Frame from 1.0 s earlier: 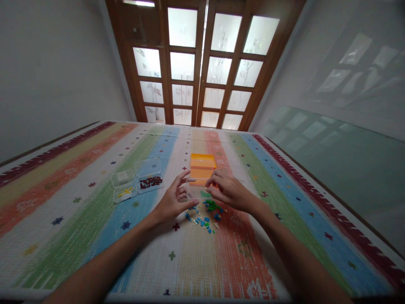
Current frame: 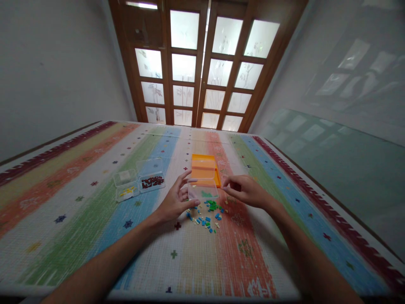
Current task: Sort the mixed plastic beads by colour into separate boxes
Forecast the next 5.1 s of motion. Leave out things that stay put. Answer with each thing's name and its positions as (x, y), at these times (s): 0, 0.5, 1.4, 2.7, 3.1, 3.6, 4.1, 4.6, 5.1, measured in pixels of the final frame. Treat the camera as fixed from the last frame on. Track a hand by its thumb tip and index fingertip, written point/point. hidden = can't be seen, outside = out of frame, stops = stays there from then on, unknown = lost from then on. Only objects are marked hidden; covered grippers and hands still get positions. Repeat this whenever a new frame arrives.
left hand: (199, 204)/(192, 172) (199, 203)/(192, 173) (200, 206)/(191, 171) (201, 206)/(194, 180) (201, 207)/(195, 181) (201, 207)/(194, 181) (199, 205)/(193, 179) stops
right hand: (224, 190)/(224, 192) (230, 206)/(226, 206) (204, 188)/(200, 188) (227, 208)/(226, 211) (214, 191)/(214, 193) (205, 189)/(204, 191) (221, 200)/(221, 202) (223, 219)/(218, 219) (222, 221)/(220, 224)

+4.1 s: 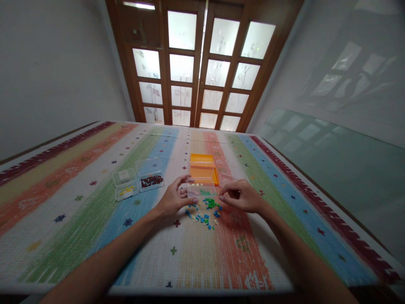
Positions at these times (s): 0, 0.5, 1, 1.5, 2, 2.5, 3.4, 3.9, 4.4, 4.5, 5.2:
clear plastic box: (201, 188) (201, 186) (201, 187) (201, 187) (201, 188) (202, 191) (199, 186) (196, 183) (196, 182) (196, 182) (199, 188)
left hand: (198, 202)/(192, 178) (197, 200)/(191, 176) (197, 201)/(192, 175) (198, 201)/(192, 175) (198, 202)/(192, 176) (199, 204)/(193, 179) (196, 199)/(189, 176) (193, 194)/(186, 173) (194, 194)/(186, 173) (193, 194)/(186, 173) (197, 200)/(190, 176)
right hand: (219, 197)/(219, 200) (221, 217)/(216, 217) (221, 218)/(218, 221) (223, 218)/(219, 219) (222, 216)/(221, 220) (215, 189)/(214, 190) (217, 200)/(215, 203) (213, 204)/(208, 207) (212, 205)/(209, 207) (213, 204)/(210, 206) (207, 185)/(205, 187)

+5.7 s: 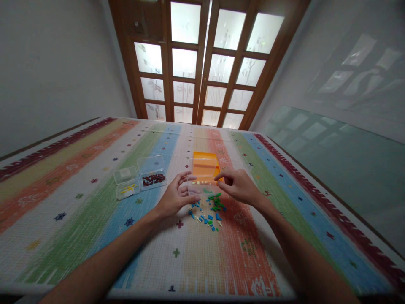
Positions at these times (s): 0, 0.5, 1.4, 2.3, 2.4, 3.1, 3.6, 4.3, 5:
right hand: (220, 183)/(215, 184) (225, 229)/(221, 228) (224, 233)/(224, 233) (224, 226)/(223, 229) (224, 226)/(223, 229) (223, 224)/(220, 230) (223, 224)/(217, 228) (215, 198)/(211, 201) (195, 189)/(191, 188)

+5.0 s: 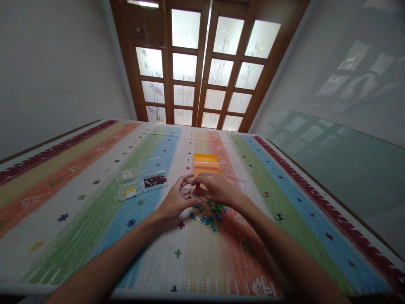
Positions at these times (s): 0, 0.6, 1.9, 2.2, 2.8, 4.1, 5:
clear plastic box: (197, 191) (201, 189) (201, 189) (199, 191) (199, 191) (203, 192) (202, 184)
right hand: (197, 190)/(192, 189) (209, 194)/(208, 196) (210, 189)/(206, 189) (207, 189)/(202, 190) (209, 192)/(203, 195) (203, 193)/(202, 192) (198, 211)/(193, 214)

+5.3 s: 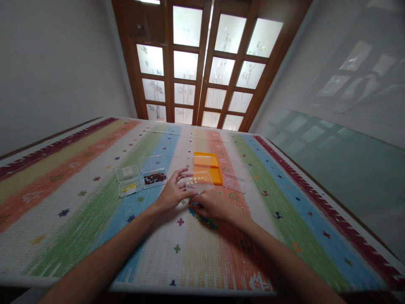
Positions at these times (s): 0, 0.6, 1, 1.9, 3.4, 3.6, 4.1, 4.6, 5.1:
left hand: (197, 193)/(188, 171) (197, 192)/(189, 171) (200, 197)/(193, 173) (201, 200)/(194, 175) (200, 200)/(195, 175) (200, 199)/(194, 174) stops
right hand: (193, 207)/(190, 208) (200, 206)/(198, 204) (208, 189)/(206, 190) (211, 189)/(204, 188) (215, 188)/(206, 188) (217, 186)/(209, 186) (206, 219)/(200, 220) (205, 215)/(200, 219) (203, 220)/(201, 224)

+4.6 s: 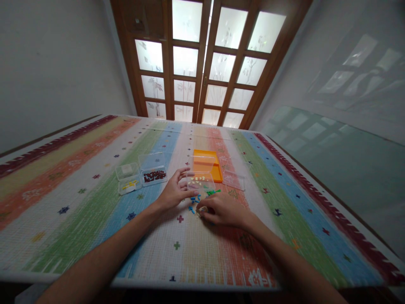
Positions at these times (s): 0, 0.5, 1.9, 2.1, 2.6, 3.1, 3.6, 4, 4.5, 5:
right hand: (204, 213)/(199, 216) (203, 217)/(201, 221) (202, 217)/(201, 218) (204, 214)/(203, 216) (201, 214)/(199, 213) (200, 211)/(198, 212) (203, 208)/(200, 206) (211, 187)/(211, 186) (210, 186)/(208, 185) (219, 190)/(209, 187)

